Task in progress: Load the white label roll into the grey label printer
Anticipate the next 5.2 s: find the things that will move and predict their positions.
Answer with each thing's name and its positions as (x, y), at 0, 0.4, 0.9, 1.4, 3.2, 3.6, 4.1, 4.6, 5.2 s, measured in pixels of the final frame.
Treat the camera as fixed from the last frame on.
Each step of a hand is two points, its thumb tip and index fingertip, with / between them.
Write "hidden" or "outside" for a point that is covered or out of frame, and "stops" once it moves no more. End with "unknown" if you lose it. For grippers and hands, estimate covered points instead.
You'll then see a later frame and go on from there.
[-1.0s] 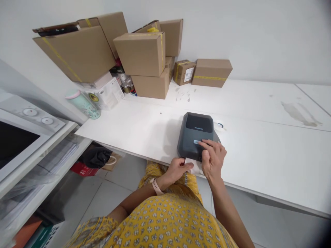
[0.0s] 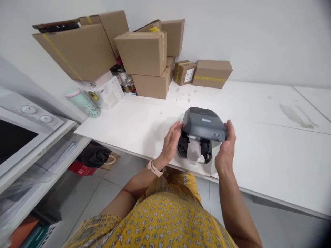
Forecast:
grey label printer: (200, 134) (199, 126) stops
large white label roll: (219, 128) (219, 128) (219, 128) (219, 128) hidden (194, 130) stops
small white paper roll: (194, 139) (194, 139) (194, 139) (194, 137) (228, 147) stops
left hand: (179, 132)/(180, 121) (188, 133)/(184, 120) (187, 134)/(183, 119) (183, 135)/(182, 119) (182, 134)/(183, 119) (182, 134)/(183, 119) (182, 134)/(184, 119) stops
right hand: (225, 140)/(228, 121) (228, 79)/(235, 66) (200, 128)/(194, 127) (192, 137)/(187, 132) unknown

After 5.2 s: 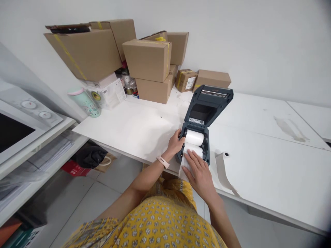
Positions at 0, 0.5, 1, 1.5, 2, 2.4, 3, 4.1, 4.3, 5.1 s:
grey label printer: (198, 130) (198, 130) (196, 137) (196, 142) (197, 141) (196, 142) (196, 142) (197, 142) (199, 139) (198, 130)
left hand: (184, 138)/(183, 129) (191, 158)/(181, 141) (190, 161)/(177, 141) (187, 148)/(175, 137) (186, 154)/(178, 141) unknown
right hand: (184, 166)/(185, 151) (234, 115)/(236, 101) (220, 137)/(218, 124) (204, 165)/(201, 153) (206, 164)/(198, 155) (209, 165)/(199, 156) (202, 155)/(195, 148) (215, 163)/(214, 147) (223, 142)/(223, 122) (195, 128)/(194, 122)

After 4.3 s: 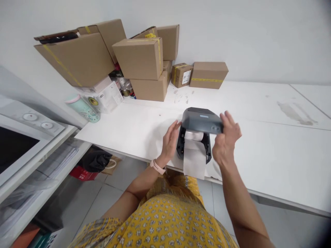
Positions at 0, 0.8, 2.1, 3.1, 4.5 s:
grey label printer: (198, 134) (197, 124) stops
large white label roll: (194, 136) (193, 134) (218, 128) (218, 131) (218, 131)
small white paper roll: (227, 147) (227, 147) (227, 147) (220, 154) (192, 138)
left hand: (177, 132)/(178, 122) (183, 135)/(182, 126) (181, 135)/(184, 126) (181, 135)/(183, 126) (184, 135)/(184, 126)
right hand: (221, 135)/(220, 114) (193, 123)/(192, 117) (212, 130)/(216, 118) (215, 155)/(213, 152) (191, 150)/(186, 144)

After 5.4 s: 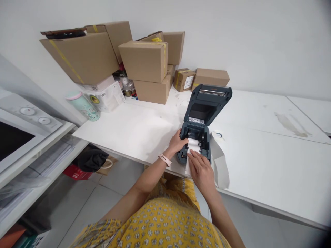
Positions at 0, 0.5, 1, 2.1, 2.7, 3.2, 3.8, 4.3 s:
grey label printer: (198, 129) (198, 129) (198, 130) (196, 142) stops
left hand: (187, 140)/(184, 130) (192, 155)/(182, 139) (192, 163)/(182, 143) (188, 154)/(180, 143) (184, 164)/(183, 169) (201, 170)/(200, 181) (178, 158)/(179, 164) (184, 154)/(181, 141)
right hand: (190, 161)/(186, 153) (196, 166)/(192, 160) (228, 87)/(222, 83) (207, 167)/(201, 155) (211, 165)/(201, 156) (211, 163)/(201, 155) (198, 152)/(197, 152) (206, 165)/(211, 151)

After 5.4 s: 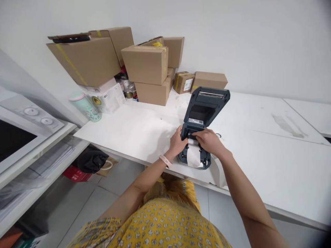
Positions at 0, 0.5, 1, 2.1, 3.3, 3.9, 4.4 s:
large white label roll: (218, 136) (218, 136) (218, 136) (240, 131) (194, 138) stops
small white paper roll: (193, 141) (195, 140) (236, 151) (230, 152) stops
left hand: (186, 140)/(182, 125) (182, 139)/(181, 123) (182, 138)/(183, 125) (182, 139)/(184, 125) (182, 138)/(182, 126) (191, 150)/(182, 136) (191, 153)/(182, 138)
right hand: (198, 137)/(193, 136) (196, 142)/(191, 133) (229, 154)/(233, 150) (252, 130)/(246, 117) (189, 164)/(186, 151) (187, 168)/(185, 154) (236, 91)/(235, 84)

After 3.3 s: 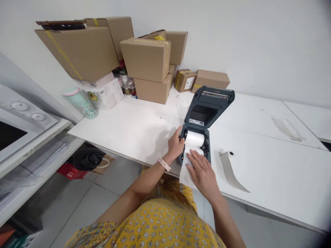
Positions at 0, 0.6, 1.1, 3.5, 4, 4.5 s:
left hand: (182, 139)/(182, 126) (192, 152)/(182, 136) (191, 155)/(182, 139) unknown
right hand: (189, 166)/(186, 153) (186, 170)/(186, 157) (243, 92)/(242, 85) (205, 162)/(200, 149) (198, 158)/(196, 151) (201, 159)/(197, 151)

